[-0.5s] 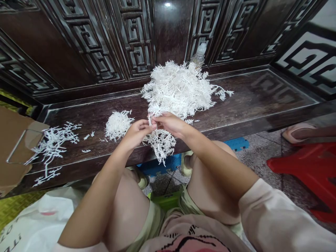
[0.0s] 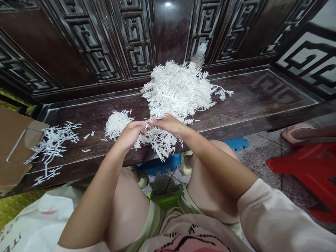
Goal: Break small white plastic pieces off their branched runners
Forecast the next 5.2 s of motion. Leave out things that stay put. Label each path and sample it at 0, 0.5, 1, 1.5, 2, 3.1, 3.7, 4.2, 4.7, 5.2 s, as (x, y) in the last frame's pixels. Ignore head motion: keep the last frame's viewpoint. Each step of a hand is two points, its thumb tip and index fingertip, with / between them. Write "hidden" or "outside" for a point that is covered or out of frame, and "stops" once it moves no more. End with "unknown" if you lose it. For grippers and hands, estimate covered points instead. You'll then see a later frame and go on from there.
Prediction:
white plastic branched runner with leafy pieces: (160, 141) (161, 140) (163, 139) (163, 139) (162, 143) (165, 142) stops
left hand: (146, 124)/(149, 130) (146, 124)/(144, 132) (147, 118)/(145, 127) (147, 119)/(149, 122) (153, 120)/(154, 126) (115, 118)/(114, 125) (132, 116)/(133, 118) (157, 122)/(157, 129) (154, 117)/(148, 127) (159, 119)/(152, 128)
right hand: (150, 120)/(151, 126) (149, 122)/(155, 129) (152, 118)/(158, 126) (154, 118)/(158, 126) (151, 124)/(154, 133) (161, 120)/(165, 129) (160, 118)/(163, 125) (157, 123)/(160, 129) (156, 119)/(162, 126) (159, 119)/(164, 125)

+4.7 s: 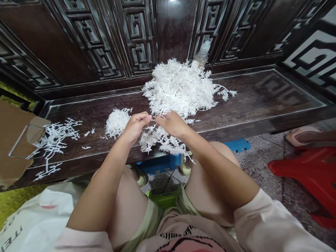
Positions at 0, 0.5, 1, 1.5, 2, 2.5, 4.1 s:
left hand: (154, 116)/(147, 126) (158, 118)/(152, 128) (119, 113)/(122, 118) (124, 120)/(120, 119) (158, 126)/(156, 131) (155, 133)/(154, 131) (141, 117)/(140, 121)

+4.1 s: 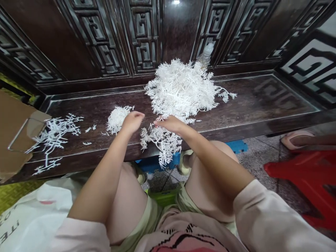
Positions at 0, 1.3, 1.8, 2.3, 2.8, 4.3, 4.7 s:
white plastic branched runner with leafy pieces: (164, 143) (164, 144) (166, 142) (170, 144) (170, 147) (171, 129) (164, 139)
left hand: (144, 114)/(143, 118) (143, 116)/(143, 114) (155, 117)/(155, 118) (162, 123)/(160, 120) (159, 121)/(159, 120) (144, 110)/(141, 120) (131, 116)/(127, 116)
right hand: (154, 122)/(158, 126) (154, 130)/(157, 132) (155, 122)/(157, 130) (157, 126)/(158, 134) (157, 130)/(156, 139) (174, 103)/(171, 110) (155, 120)/(155, 128)

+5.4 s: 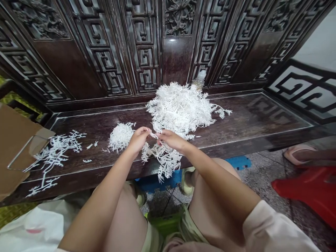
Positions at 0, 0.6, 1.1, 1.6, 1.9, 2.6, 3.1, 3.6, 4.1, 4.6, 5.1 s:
left hand: (151, 130)/(151, 132) (158, 132)/(156, 135) (155, 135)/(155, 141) (154, 134)/(155, 142) (150, 125)/(149, 134) (128, 132)/(127, 133) (156, 126)/(159, 131) (153, 124)/(153, 134) (116, 121)/(125, 124) (153, 128)/(155, 128) (132, 127)/(129, 124)
right hand: (156, 133)/(158, 141) (156, 135)/(159, 139) (158, 136)/(157, 137) (157, 138)/(159, 143) (157, 130)/(159, 136) (163, 129)/(163, 134) (159, 131)/(163, 139) (160, 130)/(160, 139) (171, 131)/(176, 141) (164, 131)/(161, 136) (166, 134)/(162, 138)

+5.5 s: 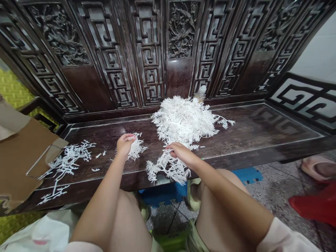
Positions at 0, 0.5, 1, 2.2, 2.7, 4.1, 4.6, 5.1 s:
white plastic branched runner with leafy pieces: (169, 167) (170, 167) (169, 165) (170, 163) (172, 163) (171, 166) (174, 163) (174, 161)
left hand: (137, 137)/(134, 135) (166, 146)/(166, 148) (160, 141)/(157, 146) (168, 142)/(168, 144) (162, 142)/(160, 148) (161, 140)/(162, 147) (127, 142)/(129, 146) (161, 140)/(163, 142)
right hand: (169, 147)/(167, 149) (167, 148)/(167, 151) (167, 145)/(169, 150) (167, 145)/(167, 148) (166, 143)/(168, 149) (164, 145)/(167, 151) (171, 139)/(173, 146) (171, 137)/(166, 135)

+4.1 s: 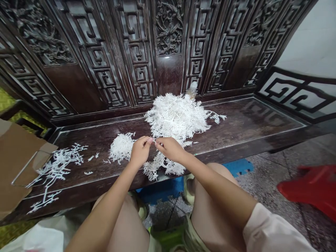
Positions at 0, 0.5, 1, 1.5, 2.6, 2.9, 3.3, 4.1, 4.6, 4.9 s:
white plastic branched runner with leafy pieces: (164, 164) (166, 161) (166, 159) stops
left hand: (153, 139)/(154, 146) (120, 143)/(122, 147) (152, 139)/(155, 140) (164, 144)/(160, 135) (155, 142)/(156, 139) (157, 141)/(157, 143) (157, 141)/(156, 149) (124, 144)/(121, 149) (132, 140)/(126, 141) (161, 142)/(161, 148)
right hand: (156, 143)/(159, 149) (163, 137)/(165, 144) (163, 135)/(157, 133) (162, 138)/(162, 134) (157, 141)/(157, 141) (158, 140)/(158, 142) (158, 140)/(157, 142) (163, 134)/(163, 136) (163, 138)/(163, 138) (161, 139)/(161, 140)

